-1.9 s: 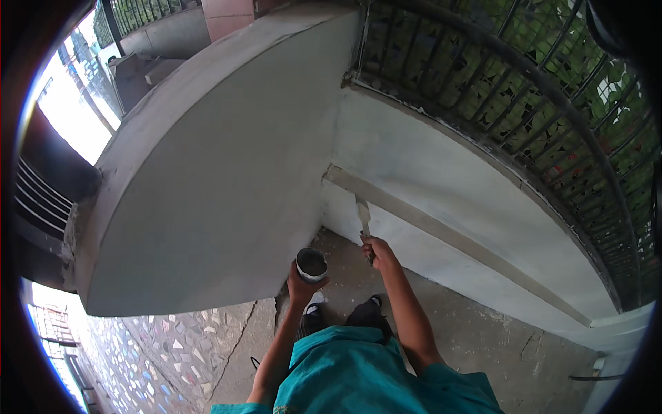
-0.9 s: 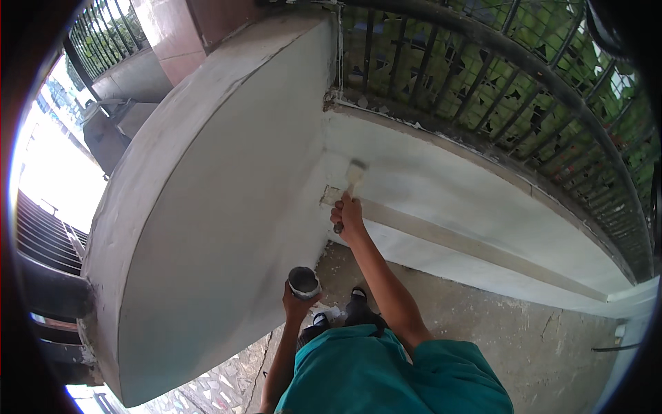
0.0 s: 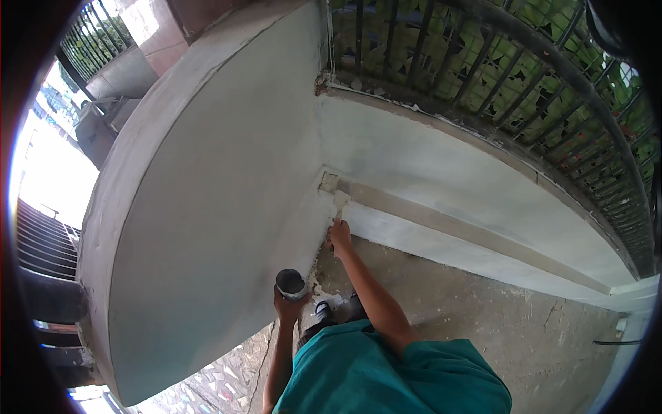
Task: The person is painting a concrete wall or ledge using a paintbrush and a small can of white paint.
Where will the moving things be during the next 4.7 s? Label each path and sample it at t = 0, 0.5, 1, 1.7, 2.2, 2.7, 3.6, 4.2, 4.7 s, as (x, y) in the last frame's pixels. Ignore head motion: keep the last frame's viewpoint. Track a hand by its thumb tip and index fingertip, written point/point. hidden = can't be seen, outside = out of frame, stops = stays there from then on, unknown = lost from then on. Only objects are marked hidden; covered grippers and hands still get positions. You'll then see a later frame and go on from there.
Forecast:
small paint can: (291, 285) (311, 269) (296, 277) (308, 267) (302, 271) (331, 266) (339, 266) (345, 264) (343, 259)
white-handled paintbrush: (339, 210) (366, 158) (364, 193) (386, 165) (370, 209) (398, 178) (398, 203) (404, 188) (378, 222)
left hand: (311, 293)/(285, 279) (328, 281)/(306, 262) (316, 288)/(291, 271) (327, 281)/(305, 261) (321, 284)/(298, 265) (345, 283)/(327, 258) (350, 284)/(335, 259) (358, 280)/(340, 256) (359, 274)/(340, 253)
right hand: (337, 216)/(332, 220) (365, 178)/(355, 177) (361, 207)/(358, 206) (386, 188)/(375, 185) (370, 217)/(365, 218) (397, 193)/(386, 194) (394, 209)/(387, 215) (402, 209)/(394, 207) (377, 234)/(370, 237)

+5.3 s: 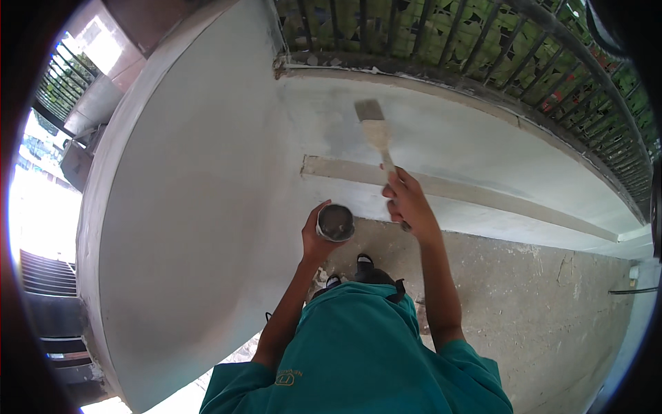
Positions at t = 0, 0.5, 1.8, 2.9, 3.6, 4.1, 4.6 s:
small paint can: (334, 224) (333, 207) (330, 202) (325, 198) (318, 222) (325, 221) (327, 221)
white-handled paintbrush: (384, 151) (396, 238) (357, 212) (396, 159) (377, 197) (409, 158) (391, 194)
left hand: (350, 235)/(328, 203) (343, 218)/(327, 188) (342, 211)/(325, 185) (345, 213)/(323, 193) (338, 236)/(315, 217) (343, 235)/(322, 215) (345, 236)/(323, 216)
right hand: (392, 173)/(383, 174) (418, 256)/(412, 241) (360, 227)/(375, 235) (390, 190)/(401, 175) (378, 208)/(374, 208) (406, 182)/(405, 179) (392, 214)/(391, 212)

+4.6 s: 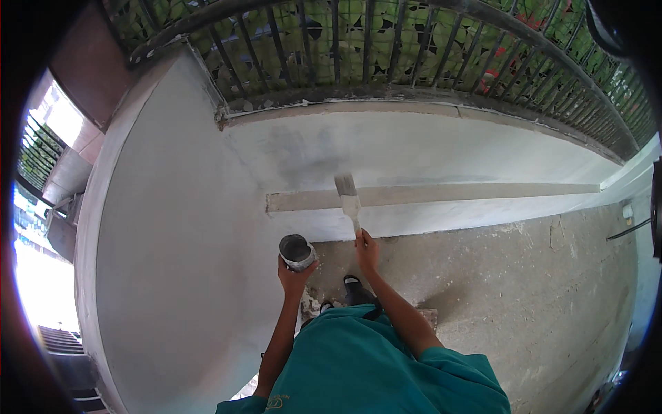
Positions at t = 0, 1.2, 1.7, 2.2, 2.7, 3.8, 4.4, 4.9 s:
small paint can: (296, 252) (285, 261) (282, 265) (273, 268) (281, 264) (285, 267) (280, 279) (288, 260)
white-handled paintbrush: (353, 212) (341, 198) (338, 200) (332, 222) (339, 222) (332, 222) (323, 221) (330, 201)
left hand: (316, 262)/(292, 248) (307, 269)/(281, 257) (303, 273)/(278, 261) (294, 275)/(269, 263) (304, 270)/(279, 258) (306, 273)/(280, 263) (303, 282)/(277, 273) (308, 268)/(283, 258)
right hand: (357, 231)/(357, 229) (346, 214)/(346, 212) (342, 218)/(343, 217) (339, 236)/(338, 241) (342, 234)/(344, 238) (335, 237)/(335, 248) (326, 230)/(325, 240) (329, 210)/(324, 216)

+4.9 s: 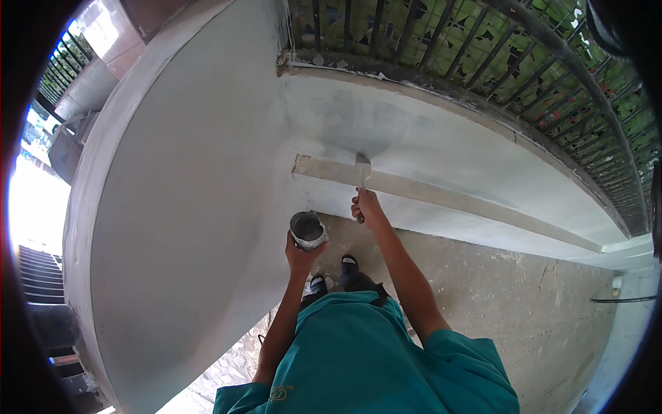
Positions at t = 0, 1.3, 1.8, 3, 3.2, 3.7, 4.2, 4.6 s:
small paint can: (307, 230) (294, 238) (300, 240) (305, 237) (311, 235) (357, 251) (393, 274) (398, 287)
white-handled paintbrush: (363, 181) (318, 164) (328, 150) (337, 194) (353, 214) (410, 276) (439, 298) (450, 296)
left hand: (326, 243)/(302, 226) (313, 252)/(288, 233) (318, 253)/(295, 233) (328, 251)/(305, 227) (326, 252)/(304, 227) (364, 272)/(355, 244) (397, 293)/(393, 267) (405, 302)/(395, 280)
right hand: (360, 189)/(353, 194) (313, 166)/(309, 174) (326, 171)/(324, 170) (343, 202)/(341, 205) (352, 230)/(350, 238) (399, 291)/(395, 290) (428, 312)/(421, 312) (442, 311)/(435, 309)

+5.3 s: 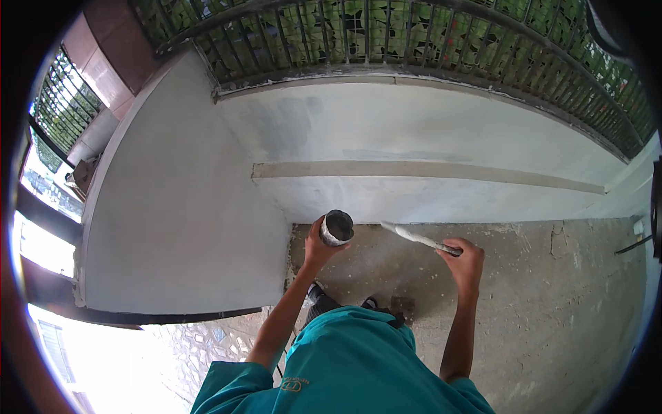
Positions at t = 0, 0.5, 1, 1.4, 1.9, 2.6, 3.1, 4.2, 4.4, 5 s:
small paint can: (336, 228) (351, 249) (348, 247) (345, 250) (336, 249) (334, 245) (337, 245) (317, 253) (312, 247) (301, 254)
white-handled paintbrush: (419, 238) (441, 251) (410, 241) (387, 245) (365, 248) (359, 262) (362, 264) (351, 275) (343, 270) (326, 269)
left hand: (347, 245)/(327, 217) (357, 266)/(340, 238) (356, 262)/(340, 237) (352, 260)/(338, 234) (345, 254)/(325, 236) (345, 247)/(319, 233) (347, 248)/(323, 234) (326, 262)/(306, 242) (320, 258)/(299, 236) (310, 261)/(291, 243)
right hand: (441, 252)/(447, 238) (450, 252)/(459, 251) (464, 234)/(466, 229) (416, 231)/(423, 223) (377, 243)/(393, 234) (353, 271)/(384, 269) (354, 273)/(383, 271) (373, 294)/(375, 301) (364, 291)/(361, 301) (340, 283)/(340, 287)

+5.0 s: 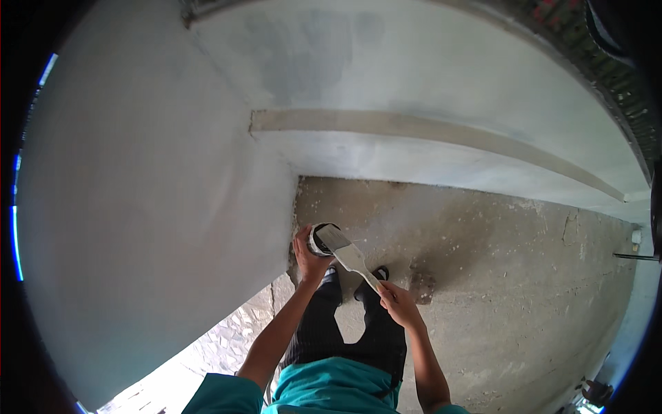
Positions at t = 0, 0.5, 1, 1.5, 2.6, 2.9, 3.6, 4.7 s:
small paint can: (323, 240) (323, 218) (335, 187) (331, 182) (342, 187) (332, 185) (334, 181) (379, 182)
white-handled paintbrush: (359, 266) (352, 232) (359, 199) (360, 195) (369, 162) (371, 164) (378, 159) (401, 192)
left hand: (335, 249)/(309, 227) (335, 226)/(315, 210) (346, 194)/(328, 181) (343, 191)/(325, 178) (353, 197)/(335, 183) (345, 194)/(325, 182) (347, 191)/(326, 180) (385, 193)/(373, 176)
right hand: (379, 288)/(375, 288) (370, 243)/(370, 246) (370, 212)/(369, 215) (367, 208)/(365, 210) (372, 179)/(368, 173) (372, 181)/(370, 179) (376, 178)/(372, 171) (404, 204)/(407, 204)

